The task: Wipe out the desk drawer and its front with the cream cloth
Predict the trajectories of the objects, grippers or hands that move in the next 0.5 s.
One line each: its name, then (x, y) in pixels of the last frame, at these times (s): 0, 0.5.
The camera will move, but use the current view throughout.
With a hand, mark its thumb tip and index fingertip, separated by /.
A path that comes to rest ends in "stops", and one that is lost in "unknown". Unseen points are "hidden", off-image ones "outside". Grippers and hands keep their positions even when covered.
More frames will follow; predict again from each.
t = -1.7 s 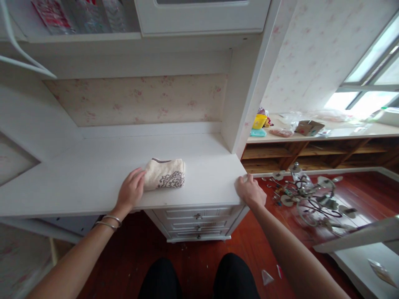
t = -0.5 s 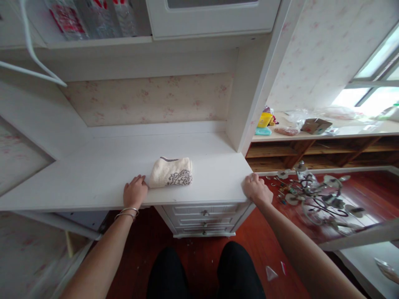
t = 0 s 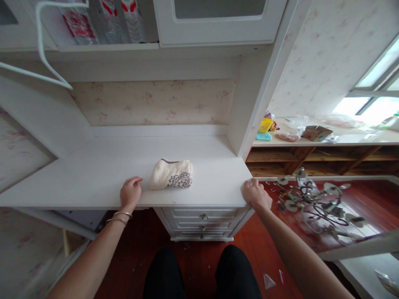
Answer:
left hand: (137, 183)/(143, 180) (202, 231)/(205, 224)

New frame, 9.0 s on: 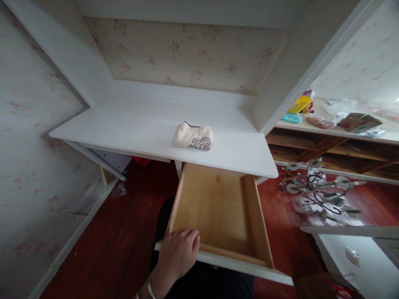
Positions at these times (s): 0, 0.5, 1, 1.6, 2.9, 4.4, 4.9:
cream cloth with brown pattern: (193, 137) (193, 137) (192, 136) (190, 164) (204, 179) (227, 199) (229, 210)
wooden drawer with white front: (218, 218) (211, 210) (209, 216) (211, 216) (216, 215) (216, 218) (217, 219)

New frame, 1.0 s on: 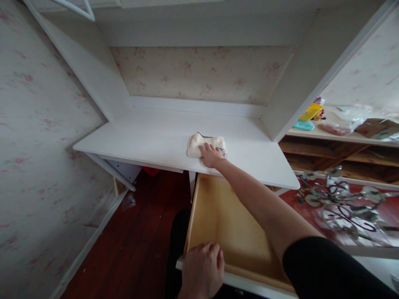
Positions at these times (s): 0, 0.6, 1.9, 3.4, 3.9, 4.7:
cream cloth with brown pattern: (206, 146) (206, 175) (219, 191) (246, 213) (250, 225) (227, 234)
wooden drawer with white front: (232, 233) (235, 233) (240, 231) (240, 234) (242, 235) (238, 233)
right hand: (203, 157)/(199, 147) (209, 186)/(201, 181) (223, 202)/(218, 186) (246, 234)/(238, 207) (255, 252)/(240, 216) (229, 253)/(214, 228)

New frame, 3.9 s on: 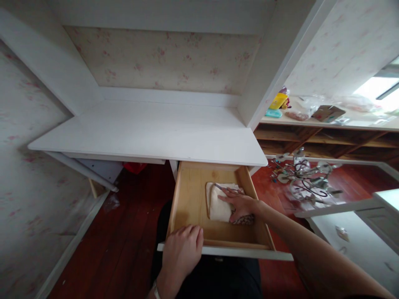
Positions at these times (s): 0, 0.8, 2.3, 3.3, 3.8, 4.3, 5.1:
cream cloth with brown pattern: (228, 203) (209, 214) (201, 181) (219, 204) (230, 217) (200, 214) (195, 181)
left hand: (199, 231)/(199, 237) (197, 231)/(199, 235) (196, 230)/(199, 234) (199, 229)/(202, 226) (199, 230)/(202, 228) (197, 231)/(201, 230) (196, 229)/(199, 232)
right hand: (232, 224)/(219, 197) (209, 229)/(196, 211) (195, 191)/(193, 176) unknown

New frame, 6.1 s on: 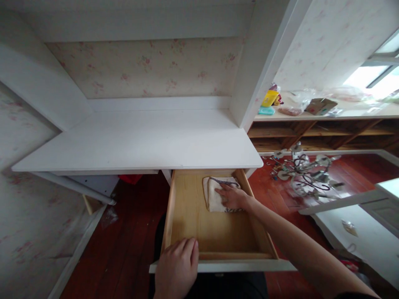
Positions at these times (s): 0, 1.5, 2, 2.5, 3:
cream cloth with brown pattern: (223, 194) (189, 206) (191, 187) (194, 187) (209, 195)
right hand: (225, 206)/(214, 193) (184, 221)/(180, 202) (185, 201)/(181, 185) (193, 195)/(187, 186) (207, 194)/(204, 190)

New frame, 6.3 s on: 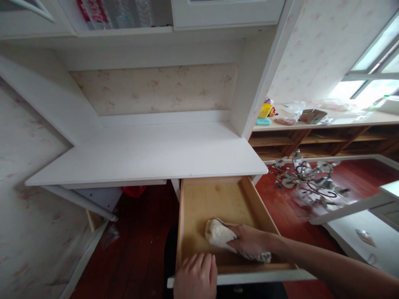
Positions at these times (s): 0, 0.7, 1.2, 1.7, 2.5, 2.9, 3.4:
cream cloth with brown pattern: (234, 240) (193, 229) (189, 201) (179, 236) (281, 221) (275, 229) (246, 188)
left hand: (209, 257)/(211, 266) (206, 262)/(209, 277) (208, 260)/(209, 273) (203, 268)/(209, 273) (214, 262)/(216, 260) (212, 263)/(215, 260) (212, 260)/(215, 264)
right hand: (230, 245)/(224, 238) (191, 213)/(183, 224) (182, 182)/(182, 184) (183, 254)/(174, 245) (286, 213)/(278, 212) (296, 248)/(263, 238) (253, 197)/(240, 190)

